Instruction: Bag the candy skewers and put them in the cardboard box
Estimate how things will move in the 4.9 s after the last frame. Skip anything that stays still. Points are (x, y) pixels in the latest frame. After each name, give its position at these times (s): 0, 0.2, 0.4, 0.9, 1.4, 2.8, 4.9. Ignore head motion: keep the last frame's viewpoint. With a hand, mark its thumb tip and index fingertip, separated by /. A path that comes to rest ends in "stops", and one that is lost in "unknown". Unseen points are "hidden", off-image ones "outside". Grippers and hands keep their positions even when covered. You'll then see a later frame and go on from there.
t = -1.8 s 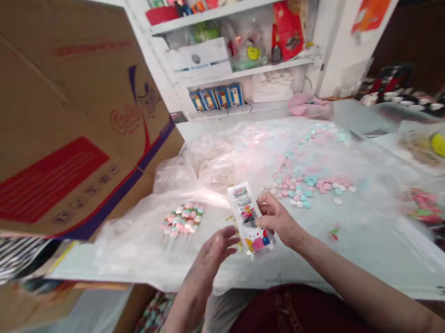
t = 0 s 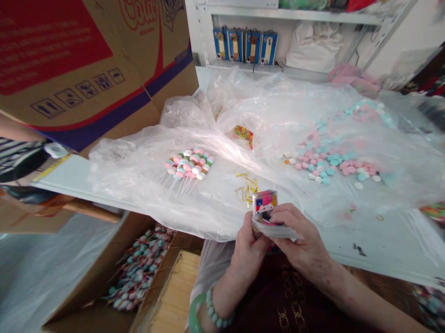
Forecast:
thick stack of printed candy bags: (264, 209) (270, 248) (261, 208) (265, 251) (259, 240) (238, 233) hidden
thin stack of printed candy bags: hidden (280, 213) (277, 232) (284, 217) (295, 201) (291, 196) hidden
left hand: (272, 233)/(267, 222) (270, 232)/(274, 218) (258, 216)/(273, 214) (261, 217)/(277, 219) (257, 215)/(270, 221) (238, 216)/(248, 214) unknown
right hand: (272, 230)/(267, 224) (274, 224)/(271, 217) (274, 223)/(274, 218) (282, 212)/(282, 205) (293, 198)/(298, 194) (287, 194)/(281, 185) unknown

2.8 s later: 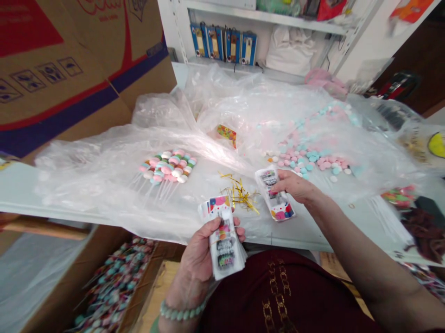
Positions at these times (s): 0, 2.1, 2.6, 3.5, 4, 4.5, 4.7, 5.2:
thin stack of printed candy bags: (275, 194) hidden hidden (261, 190) (253, 189) stops
clear printed candy bag: hidden hidden hidden hidden (258, 192) (229, 200) (210, 201) (176, 205)

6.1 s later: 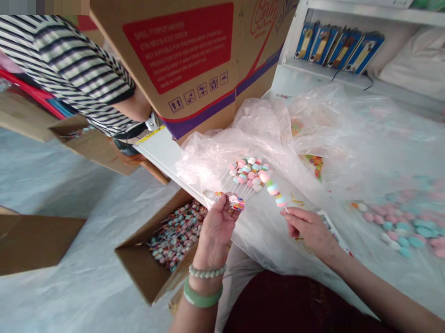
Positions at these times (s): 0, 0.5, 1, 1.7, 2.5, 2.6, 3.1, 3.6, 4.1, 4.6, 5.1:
clear printed candy bag: (226, 201) (252, 189) (257, 189) (260, 188) (267, 197) (270, 200) (276, 198) (272, 197) (275, 199) (276, 200) (280, 203)
pastel marshmallow skewer: (273, 189) (284, 211) (290, 213) (295, 209) (291, 220) (290, 220) (287, 214) (279, 212) (281, 212) (282, 208) (283, 206)
left hand: (224, 195)/(226, 196) (246, 189)/(252, 188) (249, 189)/(255, 187) (257, 191)/(262, 191) (269, 199)/(270, 200) (273, 201)/(274, 202) (278, 200)/(281, 203) (275, 196)/(276, 189) (279, 194)/(282, 196) stops
right hand: (284, 216)/(289, 231) (307, 236)/(302, 244) (315, 237)/(308, 243) (327, 236)/(316, 230) (317, 240)/(316, 250) (316, 242)/(313, 249) (306, 238)/(301, 243) (300, 234)/(295, 239) (299, 239)/(303, 245) (299, 233)/(299, 235) (295, 225)/(297, 235)

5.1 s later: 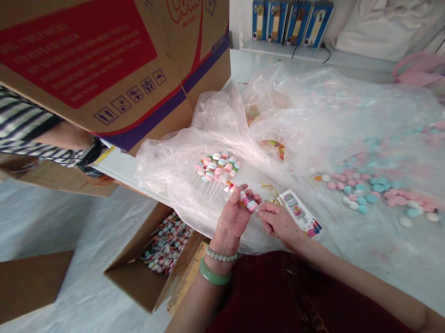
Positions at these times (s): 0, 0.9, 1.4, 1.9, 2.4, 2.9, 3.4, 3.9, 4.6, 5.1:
clear printed candy bag: (241, 194) (241, 194) (235, 197) (231, 195) (239, 194) (238, 194) (241, 188) (240, 198) (236, 203) (258, 196)
pastel marshmallow skewer: (244, 197) (243, 196) (236, 198) (232, 196) (240, 195) (239, 195) (241, 188) (240, 198) (236, 203) (258, 196)
left hand: (239, 186)/(246, 187) (235, 184)/(241, 185) (229, 183)/(229, 184) (213, 178)/(219, 180) (233, 179)/(237, 180) (232, 181)/(234, 182) (260, 196)/(260, 195) (250, 195)/(255, 203) (253, 214)/(256, 222) (255, 211)/(255, 217)
right hand: (258, 212)/(261, 220) (252, 210)/(255, 215) (255, 212)/(257, 220) (251, 215)/(252, 219) (253, 210)/(253, 214) (256, 212)/(260, 219) (265, 203)/(260, 199) (261, 212)/(256, 215) (258, 219)/(260, 219) (279, 197)/(278, 200)

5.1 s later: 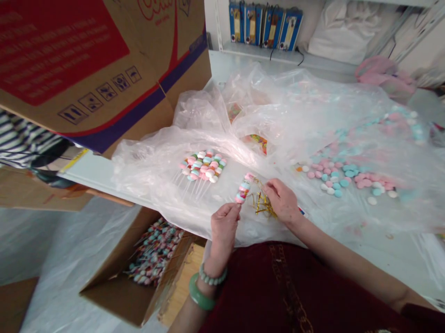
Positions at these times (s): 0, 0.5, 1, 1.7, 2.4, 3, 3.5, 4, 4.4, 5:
clear printed candy bag: (243, 190) (241, 184) (252, 185) (240, 183) (255, 183) (258, 188) (272, 261) (228, 174) (222, 227) (156, 269)
pastel marshmallow skewer: (243, 190) (241, 184) (252, 185) (240, 183) (255, 183) (258, 188) (272, 261) (228, 174) (222, 227) (156, 269)
gold twist tie: hidden (262, 195) (250, 202) (248, 203) (247, 197) (251, 207) (248, 235) (233, 215) (224, 204) hidden
left hand: (241, 204)/(242, 210) (242, 197)/(242, 203) (251, 200)/(249, 208) (241, 197)/(240, 205) (253, 198)/(249, 208) (251, 201)/(251, 214) (249, 236)/(239, 238) (229, 193)/(233, 187) (217, 211)/(236, 218) (158, 267)/(151, 272)
right hand: (263, 188)/(263, 192) (264, 192)/(262, 196) (254, 206)/(252, 211) (252, 209)/(250, 209) (253, 198)/(243, 198) (250, 209)/(248, 200) (253, 233)/(252, 234) (229, 187)/(233, 192) (227, 203)/(231, 208) (274, 201)/(275, 207)

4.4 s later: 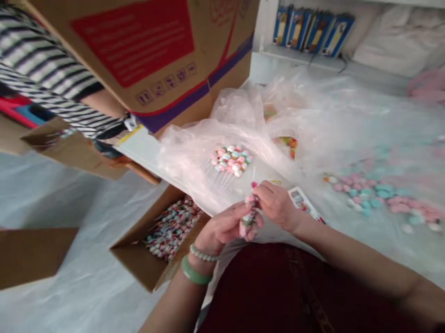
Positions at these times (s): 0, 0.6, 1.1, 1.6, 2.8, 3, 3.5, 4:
clear printed candy bag: (249, 216) (183, 240) hidden hidden hidden hidden hidden hidden
pastel marshmallow skewer: (249, 216) (183, 240) hidden hidden hidden hidden hidden hidden
clear printed candy bag: hidden hidden (307, 209) (291, 204) (216, 205) (218, 199) (250, 185) (252, 181)
pastel marshmallow skewer: hidden hidden hidden hidden (235, 162) (241, 167) (259, 165) (256, 165)
left hand: (248, 200)/(261, 212) (185, 239)/(177, 242) (212, 202)/(210, 200) (298, 204)/(300, 207) (213, 193)/(218, 202) (221, 190)/(220, 194) (254, 179)/(252, 184) (251, 177)/(249, 183)
right hand: (256, 196)/(258, 201) (298, 204)/(298, 210) (322, 204)/(319, 208) (296, 198)/(296, 205) (229, 171)/(230, 180) (244, 182)/(250, 189) (263, 193)/(265, 198) (264, 194)/(268, 199)

